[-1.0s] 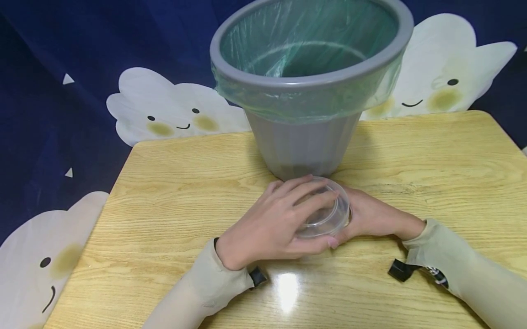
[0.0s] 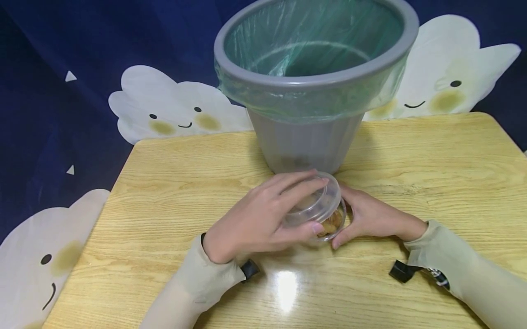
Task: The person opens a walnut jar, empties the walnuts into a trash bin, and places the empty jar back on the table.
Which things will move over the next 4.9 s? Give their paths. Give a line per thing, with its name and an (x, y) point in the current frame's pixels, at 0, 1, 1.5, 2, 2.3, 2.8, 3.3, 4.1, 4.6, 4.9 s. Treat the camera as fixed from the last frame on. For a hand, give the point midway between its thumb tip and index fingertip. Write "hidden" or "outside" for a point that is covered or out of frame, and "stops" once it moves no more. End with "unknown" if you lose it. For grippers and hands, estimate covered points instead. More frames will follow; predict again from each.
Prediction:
clear round plastic lid: (309, 199) (297, 190) (283, 177) (271, 174) (264, 170) (260, 166) (260, 165) (260, 165) (257, 164) (255, 164)
left hand: (325, 205) (303, 188) (283, 172) (270, 159) (263, 151) (256, 142) (245, 130) (245, 135) (240, 132) (240, 133)

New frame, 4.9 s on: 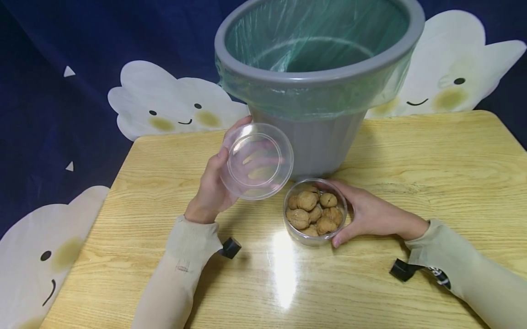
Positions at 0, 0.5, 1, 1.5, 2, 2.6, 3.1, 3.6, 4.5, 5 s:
clear round plastic lid: (256, 162) (249, 162) (243, 159) (237, 156) (235, 156) (233, 157) (232, 157) (233, 158) (241, 171) (243, 176)
left hand: (241, 130) (236, 129) (229, 128) (223, 128) (223, 129) (221, 131) (221, 133) (221, 133) (232, 146) (235, 152)

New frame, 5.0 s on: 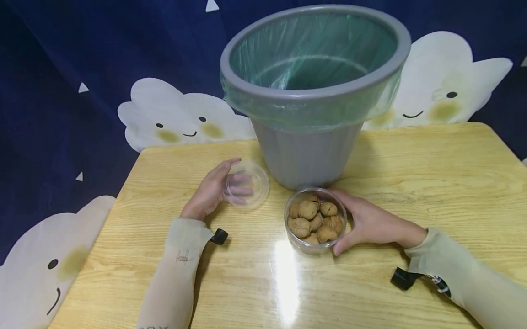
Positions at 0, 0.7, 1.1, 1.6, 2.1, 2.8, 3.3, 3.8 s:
left hand: (238, 161) (242, 166) (245, 168) (245, 169) (244, 168) (235, 159) (232, 141) (214, 111)

